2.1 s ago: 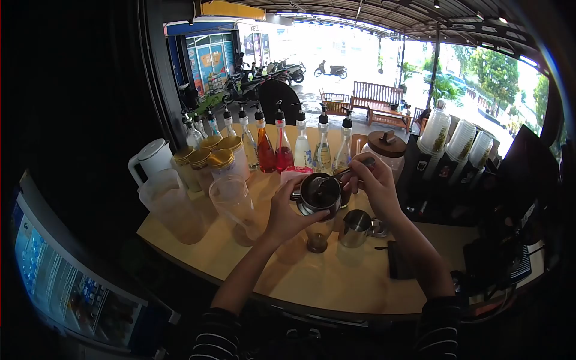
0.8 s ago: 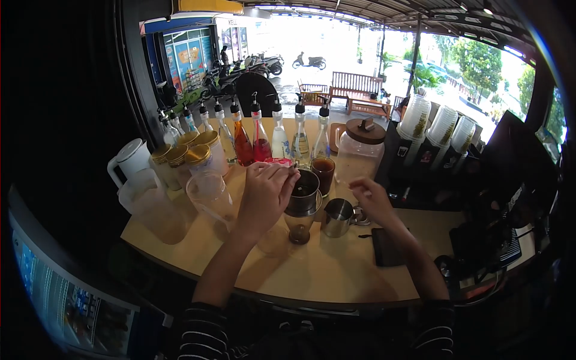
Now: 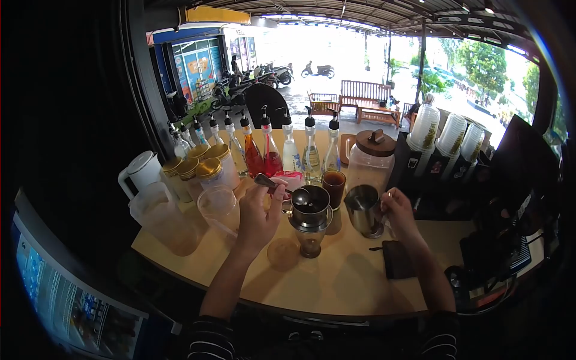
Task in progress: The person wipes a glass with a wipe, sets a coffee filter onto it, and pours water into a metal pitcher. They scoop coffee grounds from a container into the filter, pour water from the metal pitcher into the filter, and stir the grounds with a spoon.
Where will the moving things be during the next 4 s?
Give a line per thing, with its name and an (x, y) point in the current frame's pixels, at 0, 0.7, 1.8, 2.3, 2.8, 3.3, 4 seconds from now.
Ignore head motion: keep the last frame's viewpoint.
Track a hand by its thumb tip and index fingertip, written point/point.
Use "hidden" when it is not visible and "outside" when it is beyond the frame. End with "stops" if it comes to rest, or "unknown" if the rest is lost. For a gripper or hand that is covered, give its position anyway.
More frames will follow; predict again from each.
small metal pitcher: (365, 210) (329, 175) (340, 177) (338, 171) (344, 168) (357, 187) (344, 230)
left hand: (283, 188)/(284, 187) (286, 189)/(288, 184) (283, 187)/(285, 182) (273, 184)/(274, 179) (274, 184)/(276, 180) (277, 187)/(279, 181) (287, 193)/(290, 187)
right hand: (382, 193)/(384, 200) (342, 153)/(351, 152) (349, 157)/(356, 155) (346, 149)/(356, 152) (353, 148)/(361, 147) (370, 170)/(379, 173) (359, 219)/(364, 222)

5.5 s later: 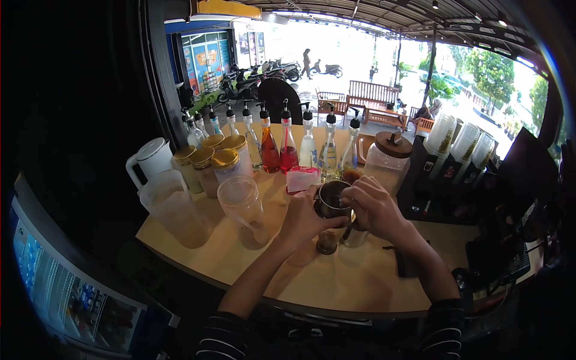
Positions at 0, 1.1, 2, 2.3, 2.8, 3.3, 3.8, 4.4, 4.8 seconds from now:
metal coffee drip filter: (332, 199) (343, 198) (348, 195) (344, 195) (342, 193) (346, 192) (348, 193) (354, 199) (345, 201)
metal spoon: (346, 198) (364, 192) (372, 196) (372, 194) (368, 187) (368, 185) (369, 187) (369, 187) (354, 189)
left hand: (347, 223)/(325, 187) (354, 215)/(330, 180) (351, 217)/(340, 176) (343, 218)/(338, 176) (340, 216)/(336, 175) (344, 214)/(339, 174) (348, 214)/(339, 177) (344, 219)/(352, 178) (339, 217)/(341, 176)
right hand: (348, 203)/(347, 197) (367, 197)/(366, 190) (378, 197)/(375, 190) (377, 195)/(372, 191) (374, 188)/(368, 187) (376, 183)/(371, 182) (379, 182)/(373, 181) (372, 181)/(368, 181) (357, 187)/(353, 178)

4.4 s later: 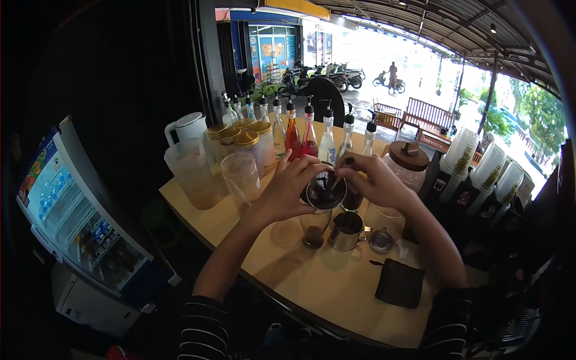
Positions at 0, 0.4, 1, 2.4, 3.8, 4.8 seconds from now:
metal spoon: (337, 178) (321, 176) (325, 168) (338, 188) (333, 182) (295, 167)
left hand: (316, 209)/(327, 168) (313, 207)/(319, 165) (322, 208)/(317, 169) (326, 207)/(307, 169) (323, 204)/(303, 164) (298, 167)/(297, 165)
right hand: (340, 173)/(340, 173) (322, 174)/(324, 166) (322, 168)/(326, 166) (348, 176)/(342, 181) (340, 176)/(338, 177) (362, 232)/(363, 234)

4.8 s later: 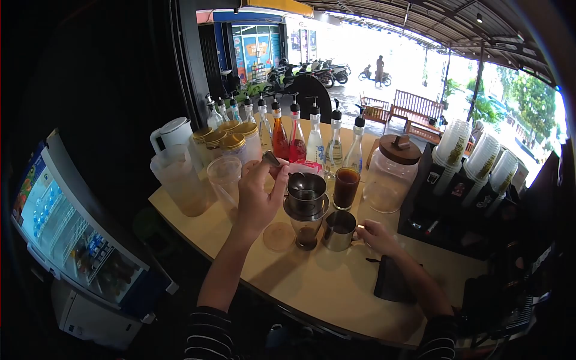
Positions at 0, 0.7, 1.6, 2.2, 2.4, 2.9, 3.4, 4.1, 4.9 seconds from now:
metal spoon: (282, 169) (270, 159) (267, 159) (263, 156) (264, 157) (262, 158) (266, 162) (260, 169) (259, 177)
small metal pitcher: (339, 230) (360, 184) (314, 149) (328, 146) (331, 142) (329, 144) (315, 149) (351, 210) (340, 229)
left hand: (285, 169)/(284, 167) (272, 163)/(270, 158) (280, 169)/(281, 161) (272, 163)/(272, 157) (272, 164)/(272, 158) (275, 166)/(275, 160) (277, 168)/(277, 162) (269, 174)/(267, 169) (266, 182)/(262, 180)
right hand: (356, 230)/(357, 232) (384, 169)/(384, 174) (338, 138)/(345, 139) (350, 134)/(357, 136) (355, 132)/(364, 136) (356, 136)/(363, 136) (346, 138)/(352, 140) (379, 198)/(383, 203) (362, 223)/(367, 227)

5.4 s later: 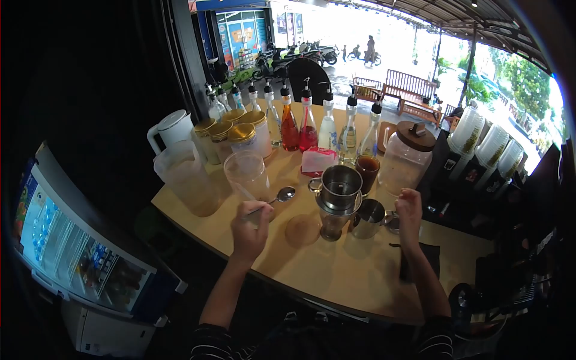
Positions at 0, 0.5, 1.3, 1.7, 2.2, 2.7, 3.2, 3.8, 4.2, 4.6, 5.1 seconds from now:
metal spoon: (271, 202) (285, 222) (284, 231) stops
clear plastic coffee grounds container: (248, 180) (248, 180) (245, 189) (254, 199) (257, 205) (257, 204) (255, 201) stops
left hand: (266, 207)/(263, 205) (281, 229)/(283, 225) (264, 215)/(246, 190) (258, 216)/(240, 188) stops
right hand: (395, 202)/(402, 194) (348, 242)/(350, 236) (244, 174)/(245, 174) (262, 205)/(266, 205) (251, 218)/(257, 216) (261, 212)/(265, 211) (266, 212)/(268, 209) (262, 208)/(263, 207) (261, 208)/(261, 206) (265, 212)/(264, 210) (265, 209)/(265, 204)

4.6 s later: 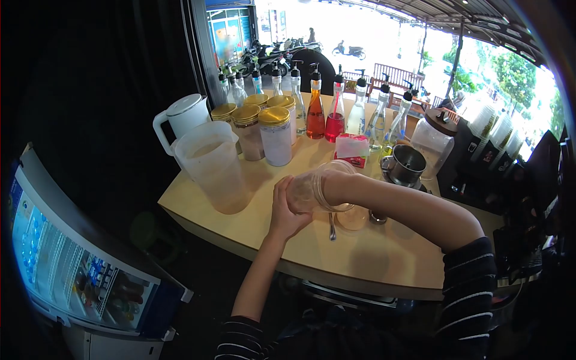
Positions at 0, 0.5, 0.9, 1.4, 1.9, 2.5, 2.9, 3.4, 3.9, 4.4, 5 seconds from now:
clear plastic coffee grounds container: (319, 184) (318, 182) (309, 176) (296, 175) (293, 170) stops
white plastic scoop: (300, 193) (301, 193) (316, 176) (358, 145) (431, 148) (422, 145) (425, 146) (431, 153) (419, 157) (428, 149) (423, 138)
right hand: (310, 201)/(308, 199) (320, 195)/(317, 191) (336, 171)/(332, 168) (387, 147)/(380, 141) (452, 155)/(445, 148) (443, 156)/(438, 146) (445, 157)/(440, 147) (451, 166)/(447, 154) (441, 170)/(437, 157) (448, 162)/(444, 152) (445, 155)/(438, 142)

